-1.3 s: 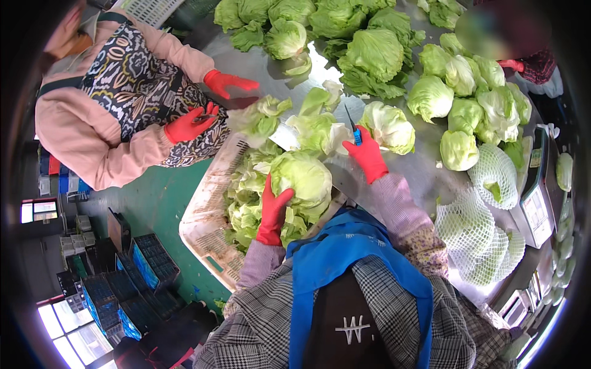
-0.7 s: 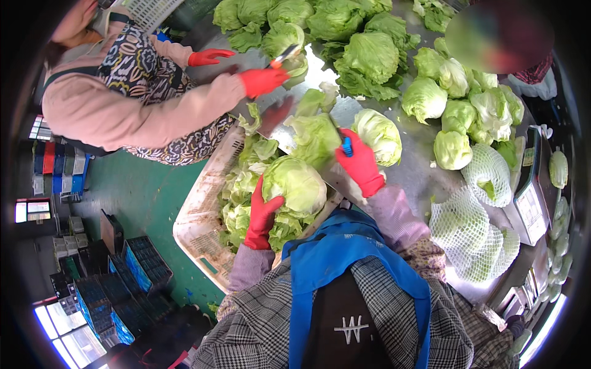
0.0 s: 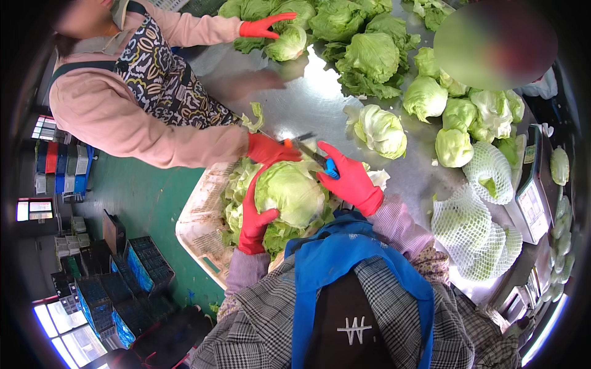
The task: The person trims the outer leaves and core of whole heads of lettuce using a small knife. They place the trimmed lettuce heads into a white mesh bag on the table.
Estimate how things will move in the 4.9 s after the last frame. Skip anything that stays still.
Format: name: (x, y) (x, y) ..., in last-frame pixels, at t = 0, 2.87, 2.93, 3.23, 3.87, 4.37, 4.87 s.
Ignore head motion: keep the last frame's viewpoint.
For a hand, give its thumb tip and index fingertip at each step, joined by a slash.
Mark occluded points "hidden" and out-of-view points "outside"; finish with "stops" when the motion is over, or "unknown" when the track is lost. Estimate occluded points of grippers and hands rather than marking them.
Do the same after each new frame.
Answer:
small blue-handled knife: (321, 161) (318, 164) (315, 160) (313, 179) (318, 161) (330, 146) (320, 155)
round pale green lettuce head: (290, 193) (257, 160) (260, 159) (249, 160) (252, 182) (266, 173) (266, 174)
left hand: (277, 211)/(266, 170) (241, 173)/(238, 161) (248, 173)/(238, 161) (223, 176)/(240, 156) (213, 193)/(237, 158) (260, 187)/(246, 159) (232, 179)/(254, 160)
right hand: (323, 173)/(324, 143) (305, 192)/(315, 151) (301, 184)/(314, 141) (306, 201)/(308, 163) (305, 185)/(304, 157) (313, 169)/(316, 141) (303, 177)/(308, 133)

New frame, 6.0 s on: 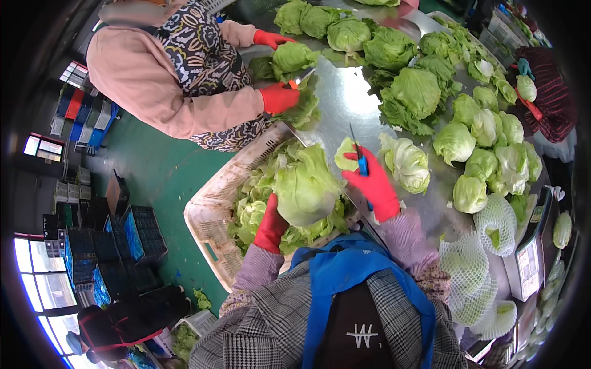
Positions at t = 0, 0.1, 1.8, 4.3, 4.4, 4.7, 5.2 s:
small blue-handled knife: (359, 157) (356, 165) (405, 158) (428, 193) (427, 193) (451, 216) (349, 188)
round pale green lettuce head: (306, 189) (305, 189) (340, 169) (526, 196) stops
whitish oval lettuce head: (406, 164) (406, 164) (406, 164) (409, 167) (413, 169) (441, 178) (442, 179)
left hand: (269, 191)/(293, 181) (270, 194)/(290, 182) (306, 147)/(330, 143) (407, 155)/(392, 142) (415, 160)/(401, 145) (427, 166)/(421, 149) (303, 154)/(298, 142)
right hand: (343, 166)/(354, 141) (338, 182)/(350, 150) (390, 170)/(402, 144) (427, 198)/(428, 190) (428, 197)/(429, 190) (438, 218)/(450, 210) (349, 198)/(344, 184)

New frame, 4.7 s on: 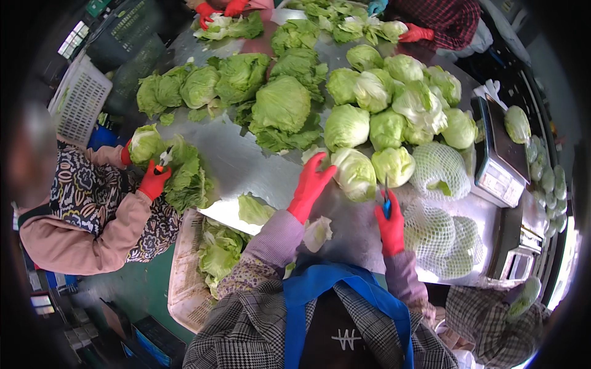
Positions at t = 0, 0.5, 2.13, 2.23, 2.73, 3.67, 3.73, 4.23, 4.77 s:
small blue-handled knife: (386, 200) (271, 233) (267, 225) (270, 223) (283, 215) (294, 223) (293, 223) (304, 214) (273, 198)
large leafy green lettuce head: (282, 104) (282, 104) (256, 208) (259, 209) (257, 229) (264, 225) (264, 225) (268, 223) (263, 232)
left hand: (333, 172)/(321, 155) (218, 225)/(209, 216) (269, 234)/(247, 211) (272, 234)/(245, 208) (268, 247)/(234, 223) (276, 236)/(243, 213) (276, 237)/(244, 213) (279, 233)/(252, 209) (270, 246)/(238, 222)
right hand: (372, 210)/(382, 194) (275, 243)/(266, 231) (266, 241)/(258, 221) (262, 214)/(260, 193) (283, 231)/(279, 209) (295, 236)/(297, 206) (294, 236)/(295, 206) (304, 220)/(310, 198) (271, 208)/(277, 180)

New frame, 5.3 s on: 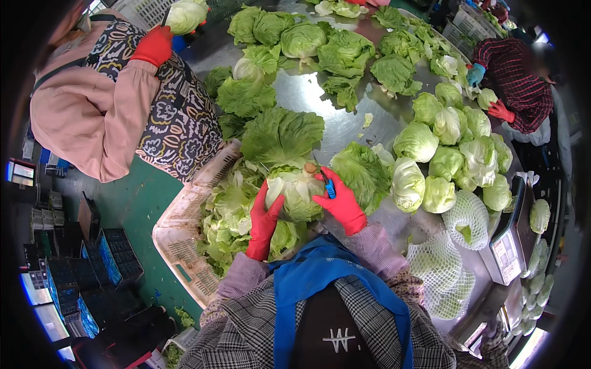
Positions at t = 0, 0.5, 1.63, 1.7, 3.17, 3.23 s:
small blue-handled knife: (327, 183) (333, 188) (349, 186) (348, 187) (341, 185) (332, 188)
left hand: (282, 198)/(269, 182) (256, 200)/(242, 182) (300, 210)/(283, 179) (293, 211)/(275, 181) (277, 200)/(273, 180) (276, 200)/(273, 183)
right hand: (314, 199)/(324, 169) (323, 203)/(332, 174) (336, 192)/(349, 178) (334, 193)/(346, 181) (335, 186)/(340, 177) (321, 194)/(331, 181)

